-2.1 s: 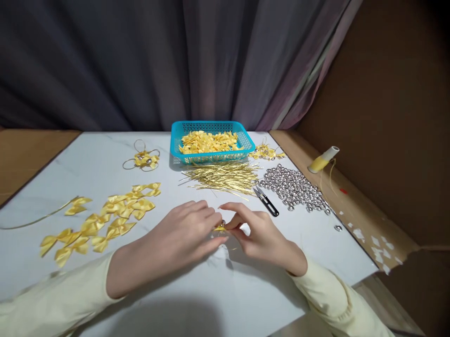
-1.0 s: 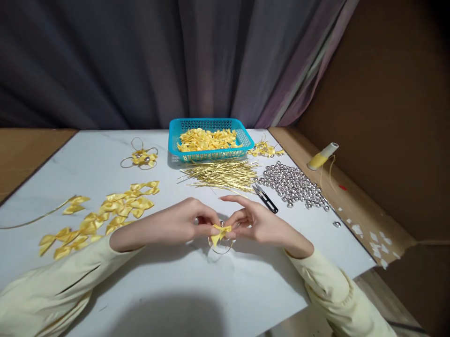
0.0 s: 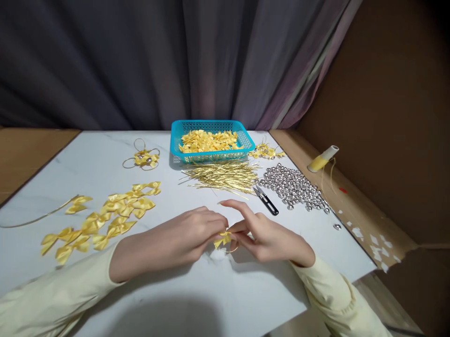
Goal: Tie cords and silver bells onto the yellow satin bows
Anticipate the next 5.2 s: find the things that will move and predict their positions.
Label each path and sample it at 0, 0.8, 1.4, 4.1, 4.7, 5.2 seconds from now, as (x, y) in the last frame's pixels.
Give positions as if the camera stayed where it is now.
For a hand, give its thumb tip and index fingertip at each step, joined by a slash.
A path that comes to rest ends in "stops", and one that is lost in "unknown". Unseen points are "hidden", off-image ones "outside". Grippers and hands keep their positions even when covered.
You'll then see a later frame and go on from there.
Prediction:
yellow satin bow with silver bell and cord loop: (224, 240) (227, 220) (222, 222) hidden hidden hidden
right hand: (239, 241)/(219, 207) (240, 225)/(232, 207) (232, 228)/(227, 213) (237, 213)/(241, 219) (222, 210)/(218, 213) (131, 227)/(127, 221)

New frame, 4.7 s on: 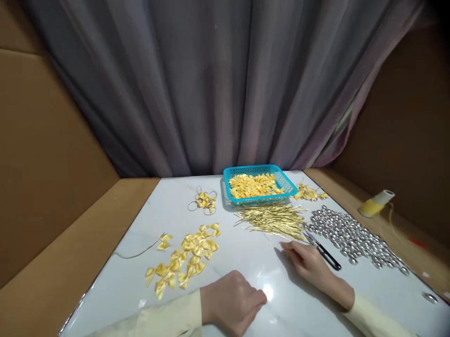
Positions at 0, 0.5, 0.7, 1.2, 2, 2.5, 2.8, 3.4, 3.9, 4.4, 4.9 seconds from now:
yellow satin bow: hidden (214, 245) (215, 249) (256, 254) (264, 262) stops
thin gold cord: hidden hidden hidden hidden hidden hidden hidden hidden (271, 213) (289, 216) (308, 237)
left hand: (253, 308)/(258, 309) (256, 304)/(258, 304) (261, 298)/(256, 296) (251, 247)/(253, 259) (255, 249)/(251, 264) (257, 254)/(255, 266) (256, 256)/(255, 268) (258, 255)/(257, 268) (255, 254)/(255, 267) (255, 255)/(256, 267) (294, 249)/(288, 239)
right hand: (288, 249)/(284, 252) (216, 256)/(212, 251) (223, 249)/(218, 251) (260, 251)/(255, 251) (301, 243)/(298, 245) (284, 229)/(284, 230) (268, 233)/(270, 232) (276, 229)/(269, 230) (270, 216)/(273, 217) (288, 213)/(289, 211) (313, 242)/(306, 237)

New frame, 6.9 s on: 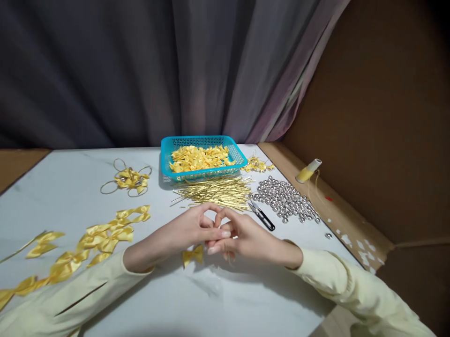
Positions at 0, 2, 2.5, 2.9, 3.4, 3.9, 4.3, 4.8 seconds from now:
thin gold cord: (224, 238) hidden hidden hidden hidden (347, 184) hidden hidden
right hand: (210, 253)/(219, 232) (320, 164)/(316, 165) (327, 154)/(329, 157) (312, 166)/(312, 164) (318, 163)/(318, 169) (354, 151)/(350, 159) (383, 170)/(362, 179) (314, 233)/(294, 219)

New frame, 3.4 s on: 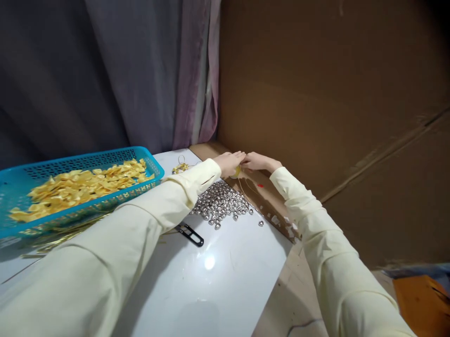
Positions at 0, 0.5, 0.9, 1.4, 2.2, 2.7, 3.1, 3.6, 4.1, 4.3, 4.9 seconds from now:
yellow satin bow: outside outside outside outside outside outside outside (89, 320) (108, 279) (128, 271) (103, 294)
left hand: (233, 168)/(247, 156) (237, 172)/(249, 149) (259, 170)/(252, 184) (164, 263)/(161, 298) outside outside outside outside (22, 327)/outside (43, 322)/outside (74, 310)/(81, 334)
right hand: (243, 165)/(244, 171) (262, 150)/(262, 157) (262, 174)/(255, 184) (176, 302)/(163, 281) outside (119, 316)/(122, 322) outside outside (103, 299)/(86, 313) (119, 301)/(96, 299) outside/(77, 333)

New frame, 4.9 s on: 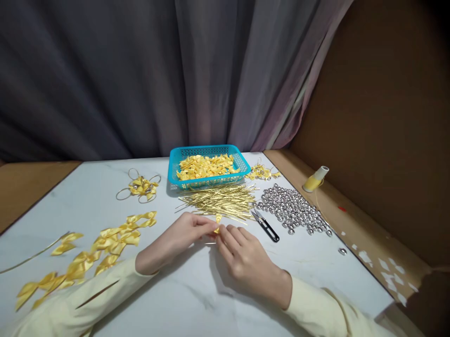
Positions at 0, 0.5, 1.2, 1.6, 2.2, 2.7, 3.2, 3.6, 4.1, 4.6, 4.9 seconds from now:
yellow satin bow: (218, 226) (220, 234) (221, 231) (219, 227) (221, 230) (222, 232) (223, 234) stops
left hand: (221, 224)/(220, 239) (222, 233)/(223, 246) (222, 231)/(225, 239) (220, 229)/(220, 236) (220, 230)/(220, 240) (223, 232)/(223, 242) (223, 235)/(222, 246) (222, 233)/(222, 245) (221, 235)/(221, 247) stops
right hand: (225, 249)/(215, 238) (230, 229)/(225, 236) (231, 229)/(229, 241) (234, 228)/(233, 237) (236, 243)/(235, 257) (236, 246)/(245, 260) (240, 248)/(248, 257) (242, 251)/(247, 260) (242, 252)/(246, 263) stops

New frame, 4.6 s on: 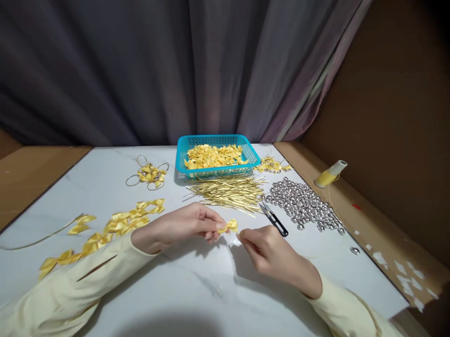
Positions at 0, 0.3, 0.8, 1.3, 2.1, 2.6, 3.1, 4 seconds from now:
yellow satin bow: (229, 227) (229, 227) (230, 227) (231, 226) (233, 218) (232, 221) (234, 221) (238, 232)
left hand: (229, 227)/(227, 238) (230, 227)/(229, 240) (233, 229)/(228, 241) (233, 228)/(226, 243) (234, 221)/(230, 240) (232, 229)/(229, 244) (232, 226)/(231, 243) (228, 240)/(248, 234)
right hand: (249, 244)/(255, 255) (248, 245)/(256, 254) (245, 245)/(251, 257) (241, 242)/(247, 260) (241, 233)/(247, 256) (244, 237)/(250, 256) (243, 234)/(250, 255) (247, 240)/(243, 257)

